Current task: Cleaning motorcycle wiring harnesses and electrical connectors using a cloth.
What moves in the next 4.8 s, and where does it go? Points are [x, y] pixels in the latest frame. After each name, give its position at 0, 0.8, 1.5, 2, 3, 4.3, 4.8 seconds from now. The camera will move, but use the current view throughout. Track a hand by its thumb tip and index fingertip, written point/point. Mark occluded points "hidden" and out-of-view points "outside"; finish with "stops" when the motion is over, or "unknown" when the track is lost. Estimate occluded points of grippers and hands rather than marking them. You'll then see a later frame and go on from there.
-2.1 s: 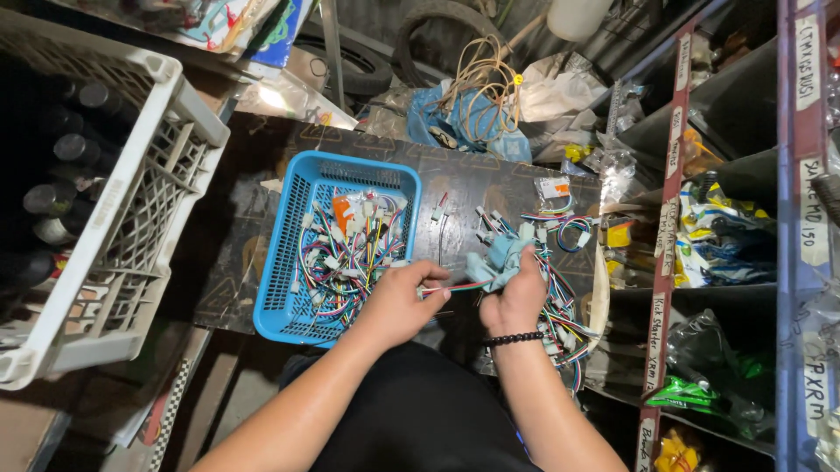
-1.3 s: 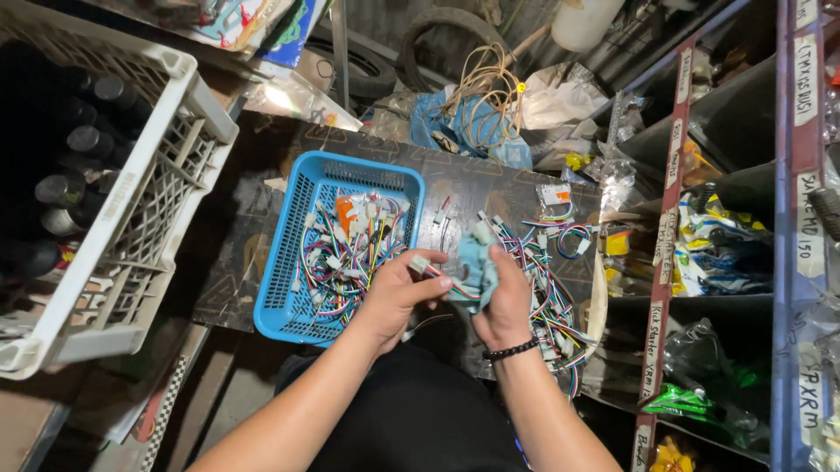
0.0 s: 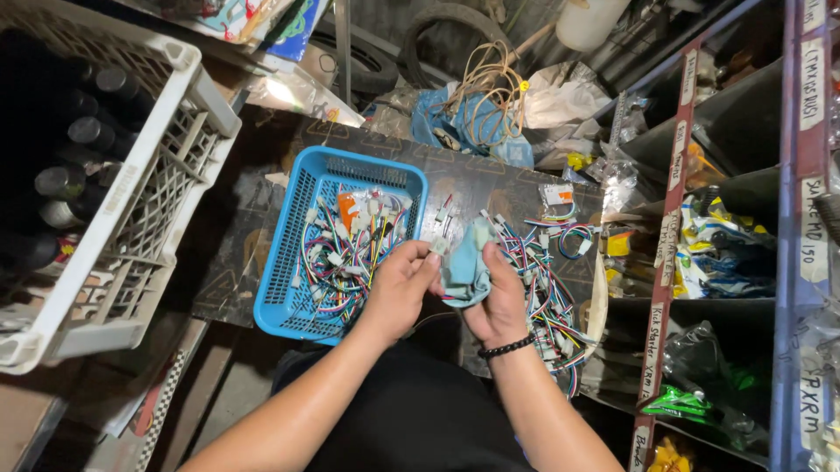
light blue cleaning cloth: [466, 266] [466, 267] [456, 278] [455, 280] [454, 286] [463, 273] [466, 279]
left hand: [434, 259]/[442, 258] [431, 260]/[441, 250] [438, 259]/[451, 263] [428, 263]/[445, 275] [431, 269]/[439, 285] [414, 247]/[431, 271] [426, 258]/[435, 282]
right hand: [491, 246]/[473, 242] [498, 241]/[474, 235] [476, 251]/[464, 240] [472, 246]/[463, 256] [459, 255]/[464, 266] [471, 243]/[462, 239] [477, 254]/[477, 254]

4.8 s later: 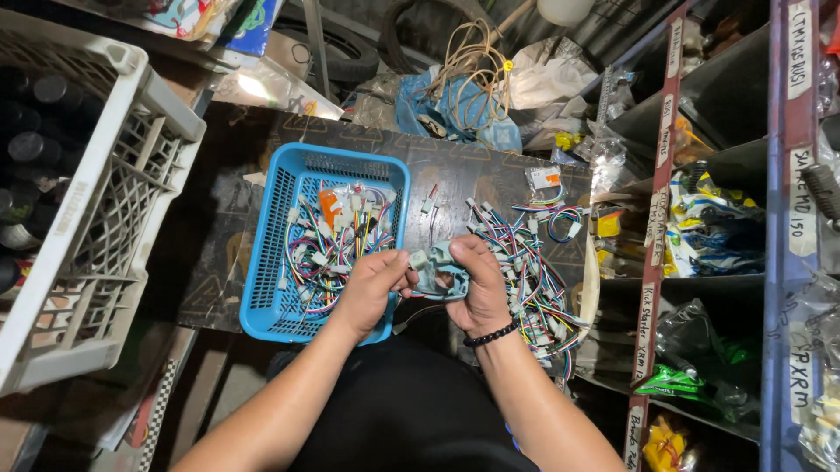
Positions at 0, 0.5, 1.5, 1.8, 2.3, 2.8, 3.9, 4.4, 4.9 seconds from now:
light blue cleaning cloth: [446, 273] [441, 269] [445, 265] [445, 264] [435, 269] [434, 274] [442, 287] [454, 295] [452, 292]
multicolored wire harness with two white connectors: [424, 291] [422, 290] [423, 284] [421, 284] [420, 291] [422, 295] [429, 306] stops
left hand: [404, 253]/[416, 277] [410, 255]/[418, 276] [402, 255]/[408, 244] [400, 253]/[405, 243] [403, 252]/[413, 243] [409, 259]/[419, 256] [419, 273]/[426, 276] [424, 280]/[434, 287] [410, 275]/[424, 273]
right hand: [456, 246]/[456, 247] [453, 253]/[451, 240] [469, 228]/[453, 240] [465, 227]/[458, 243] [455, 235]/[450, 256] [459, 241]/[446, 244] [447, 259]/[451, 276] [456, 267]/[461, 273] [461, 265]/[448, 255]

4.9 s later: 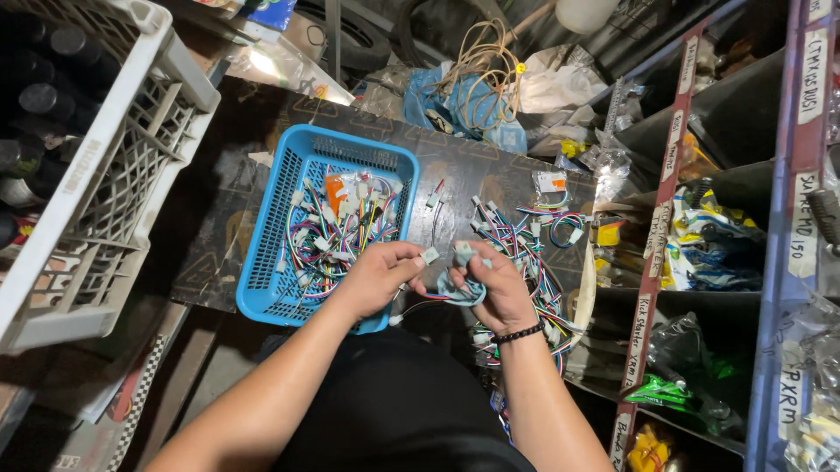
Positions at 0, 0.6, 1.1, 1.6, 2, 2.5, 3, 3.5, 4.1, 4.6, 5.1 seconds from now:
light blue cleaning cloth: [459, 283] [472, 292] [477, 286] [461, 277] [460, 271] [465, 254] [464, 260] [472, 249] [432, 236] [440, 230] [444, 255]
multicolored wire harness with two white connectors: [441, 295] [455, 297] [460, 298] [443, 284] [445, 284] [451, 270] [451, 270] [449, 270] [425, 271] [422, 274] [436, 277]
left hand: [419, 264]/[432, 263] [445, 284]/[450, 288] [445, 298]/[446, 304] [431, 270]/[436, 273] [434, 262]/[447, 249] [432, 254]/[437, 257] [435, 257]/[436, 256] [434, 257]/[439, 262] [419, 248]/[424, 254] [422, 252]/[428, 265] [431, 266]/[442, 269]
right hand: [471, 257]/[458, 246] [487, 253]/[480, 263] [462, 263]/[467, 273] [454, 252]/[443, 248] [462, 247]/[456, 242] [509, 229]/[485, 228] [481, 236]/[476, 232] [499, 229]/[473, 219] [435, 257]/[435, 246] [437, 252]/[433, 244] [453, 255]/[450, 245]

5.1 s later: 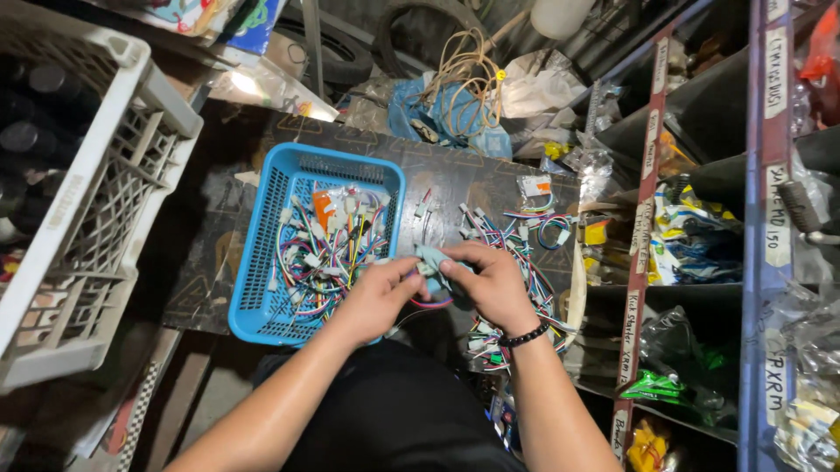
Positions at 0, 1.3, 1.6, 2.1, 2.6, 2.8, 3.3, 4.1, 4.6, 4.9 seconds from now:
light blue cleaning cloth: [434, 267] [436, 270] [445, 292] [432, 278] [433, 277] [433, 290] [431, 277] [424, 283] [420, 296] [405, 303]
multicolored wire harness with two white connectors: [428, 290] [412, 278] [417, 282] [414, 271] [413, 263] [413, 275] [417, 283] [409, 260] [384, 262] [373, 267]
left hand: [422, 280]/[433, 282] [416, 262]/[421, 258] [423, 265]/[428, 263] [417, 260]/[421, 245] [429, 269]/[423, 250] [426, 275]/[422, 264] [420, 277]/[422, 264] [419, 266]/[416, 263] [374, 258]/[370, 259] [364, 259]/[354, 254]
right hand: [443, 267]/[440, 258] [432, 262]/[434, 256] [437, 259]/[435, 255] [443, 259]/[439, 253] [451, 252]/[447, 252] [445, 256]/[447, 263] [433, 266]/[429, 256] [434, 248]/[426, 256] [414, 269]/[418, 277] [394, 264]/[397, 275]

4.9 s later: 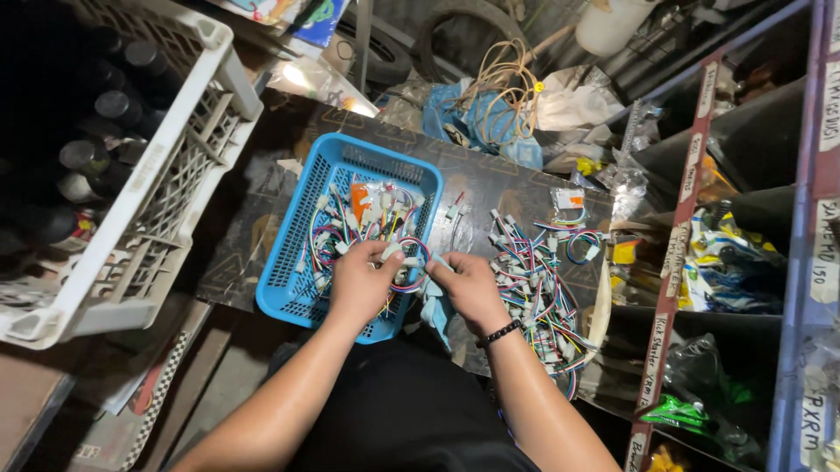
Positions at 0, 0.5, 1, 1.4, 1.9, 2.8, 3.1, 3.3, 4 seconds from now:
light blue cleaning cloth: [436, 303] [434, 307] [499, 315] [523, 309] [515, 316] [501, 311] [487, 314] [486, 308] [460, 281]
short wire harness with white connector: hidden hidden hidden hidden [515, 274] [507, 274] [487, 273] [468, 274] [448, 267]
left hand: [400, 256]/[390, 250] [408, 257]/[400, 244] [481, 284]/[474, 267] [510, 290]/[499, 275] [506, 280]/[496, 264] [499, 282]/[502, 264] [487, 278]/[486, 268] [472, 276]/[473, 268] [450, 266]/[458, 246]
right hand: [429, 264]/[430, 274] [437, 270]/[431, 278] [512, 289]/[503, 290] [540, 290]/[531, 290] [522, 289]/[523, 276] [508, 277]/[507, 274] [498, 279]/[488, 277] [496, 280]/[489, 275] [480, 262]/[476, 248]

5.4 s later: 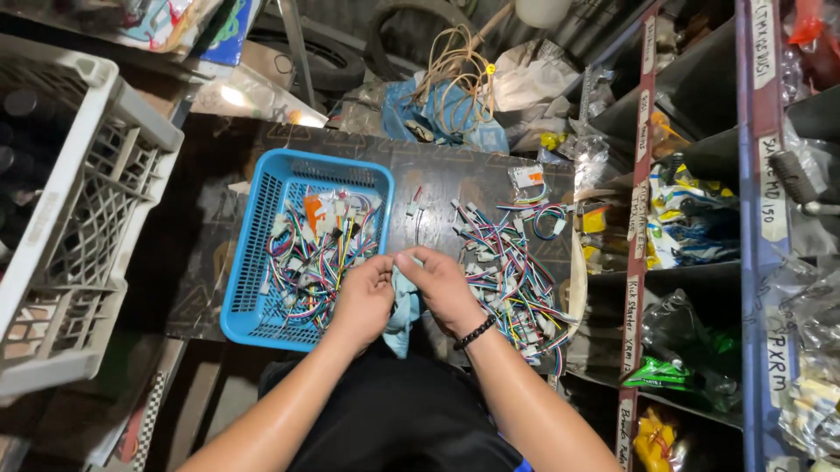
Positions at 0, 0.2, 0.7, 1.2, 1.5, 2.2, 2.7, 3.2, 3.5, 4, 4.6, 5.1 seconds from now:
light blue cleaning cloth: [403, 304] [401, 304] [403, 302] [423, 278] [411, 284] [406, 300] [416, 293] [422, 280] [407, 299] [421, 278] [410, 279] [428, 270]
short wire harness with white connector: hidden hidden hidden [397, 279] [394, 297] [397, 279] [399, 267] [402, 268] [402, 265] [396, 264] [400, 246] hidden
left hand: [393, 286]/[410, 271] [389, 288]/[411, 269] [400, 285]/[418, 273] [393, 263]/[409, 257] [402, 270]/[416, 267] [396, 265]/[414, 268] [394, 261]/[405, 253] [397, 263]/[408, 257] [393, 258]/[401, 253] [388, 259]/[398, 254] [402, 264]/[406, 258] [404, 274]/[408, 273]
right hand: [400, 257]/[394, 259] [408, 253]/[400, 260] [418, 244]/[403, 261] [433, 245]/[421, 235] [410, 243]/[400, 262] [412, 246]/[401, 247] [426, 255]/[415, 240] [454, 238]/[437, 236] [426, 253]/[414, 251] [448, 240]/[439, 237] [411, 259]/[418, 245] [414, 268]/[408, 258]

